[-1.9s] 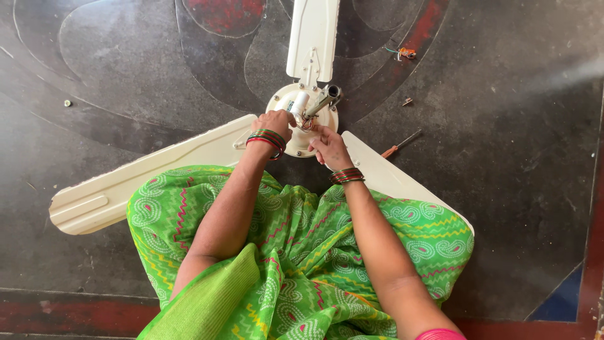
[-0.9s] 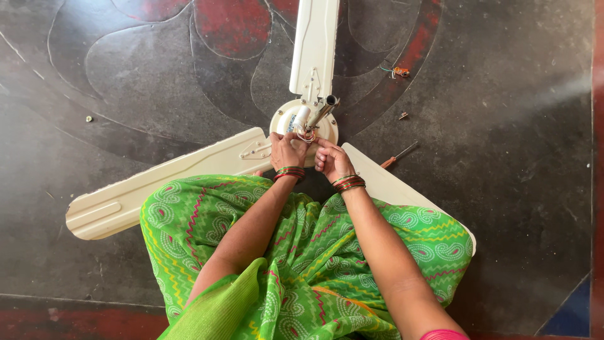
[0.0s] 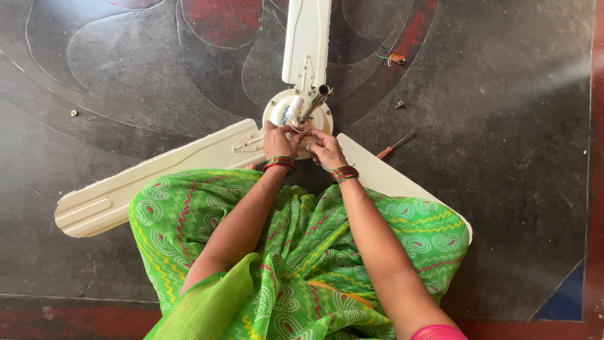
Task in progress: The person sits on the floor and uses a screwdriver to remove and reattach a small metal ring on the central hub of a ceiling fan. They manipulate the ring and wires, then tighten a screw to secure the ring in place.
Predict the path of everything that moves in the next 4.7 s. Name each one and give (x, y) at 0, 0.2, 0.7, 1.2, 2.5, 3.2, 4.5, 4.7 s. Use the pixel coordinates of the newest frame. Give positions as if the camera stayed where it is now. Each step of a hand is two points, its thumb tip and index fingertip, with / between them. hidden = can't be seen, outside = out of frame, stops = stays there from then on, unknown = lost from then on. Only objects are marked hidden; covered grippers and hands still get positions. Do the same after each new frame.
small metal ring nut: hidden hidden hidden (294, 110) hidden (320, 112) (331, 136) (312, 110)
left hand: (301, 136)/(294, 130) (299, 137)/(295, 133) (297, 139)/(291, 138) (295, 109)/(289, 107) (319, 121)/(329, 97) (318, 116)/(320, 110) (325, 139)/(328, 133) (311, 114)/(311, 107)
right hand: (309, 146)/(303, 135) (311, 144)/(305, 136) (322, 142)/(317, 135) (346, 130)/(348, 110) (339, 139)/(351, 106) (348, 135)/(355, 116) (345, 140)/(351, 122) (340, 142)/(350, 109)

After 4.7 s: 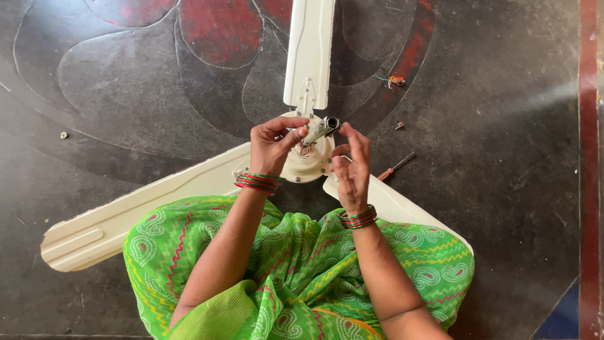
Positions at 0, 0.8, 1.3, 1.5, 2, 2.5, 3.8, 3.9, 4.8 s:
small metal ring nut: (308, 126) (319, 122) (318, 123) (319, 124) (318, 124) (315, 120) (318, 120) (317, 121) (319, 128)
left hand: (307, 131)/(307, 122) (316, 126)/(318, 117) stops
right hand: (337, 160)/(347, 126) (327, 162)/(339, 125) (324, 162)/(337, 127) (322, 162)/(337, 126) (320, 165)/(336, 126) (319, 166)/(336, 125) (322, 162)/(338, 125) (325, 159)/(337, 125) (335, 135)/(336, 130)

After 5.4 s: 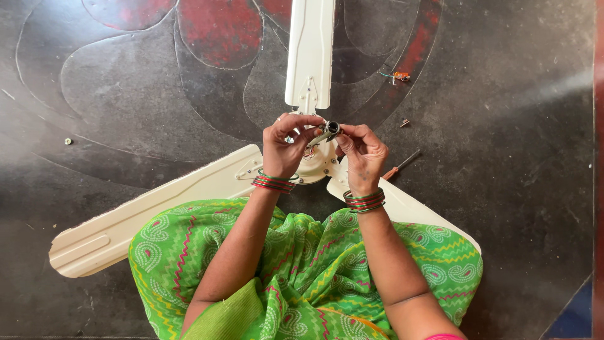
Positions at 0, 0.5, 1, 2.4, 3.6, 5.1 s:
left hand: (320, 130)/(320, 120) (314, 125)/(319, 123) (321, 130)/(322, 125) (318, 126)/(320, 119) (315, 128)/(318, 107) (315, 127)/(322, 118)

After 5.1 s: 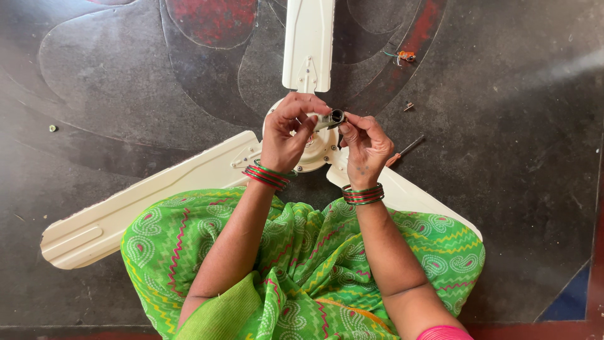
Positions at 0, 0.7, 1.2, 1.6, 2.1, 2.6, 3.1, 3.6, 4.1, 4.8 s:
small metal ring nut: (327, 115) (327, 115) (327, 116) (328, 117) (330, 118) (338, 122) (346, 125) (342, 124) stops
left hand: (317, 118)/(325, 109) (322, 119)/(324, 108) (324, 118)/(322, 116) (327, 120)/(323, 115) (328, 121)/(325, 115) (333, 124)/(337, 113) (340, 129)/(342, 122) (343, 119)/(340, 118) (334, 120)/(333, 122) (334, 122)/(331, 121)
right hand: (341, 124)/(345, 115) (343, 124)/(345, 116) (342, 123)/(346, 115) (343, 122)/(344, 116) (347, 122)/(347, 115) (355, 128)/(359, 119) (357, 127)/(359, 126) (366, 125)/(370, 117) (354, 133)/(356, 123) (353, 131)/(356, 123)

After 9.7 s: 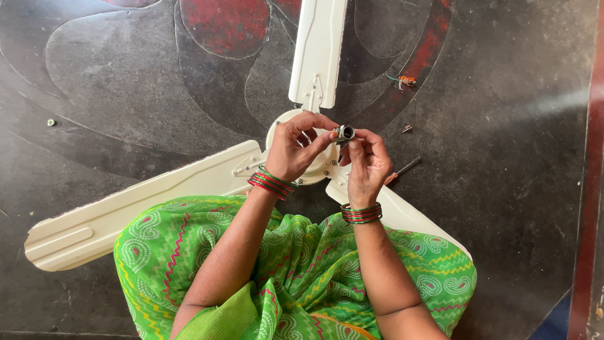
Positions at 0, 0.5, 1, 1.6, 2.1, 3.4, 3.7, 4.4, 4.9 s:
left hand: (335, 134)/(336, 127) (332, 133)/(332, 124) (337, 134)/(337, 125) (338, 135)/(335, 130) (339, 135)/(337, 126) (334, 135)/(335, 120) (336, 131)/(334, 128) (334, 135)/(335, 127) (283, 127)/(273, 107)
right hand: (352, 140)/(353, 134) (352, 141)/(352, 133) (354, 140)/(354, 134) (355, 140)/(355, 133) (356, 141)/(355, 134) (355, 140)/(355, 133) (353, 140)/(353, 134) (356, 142)/(352, 132) (393, 157)/(415, 153)

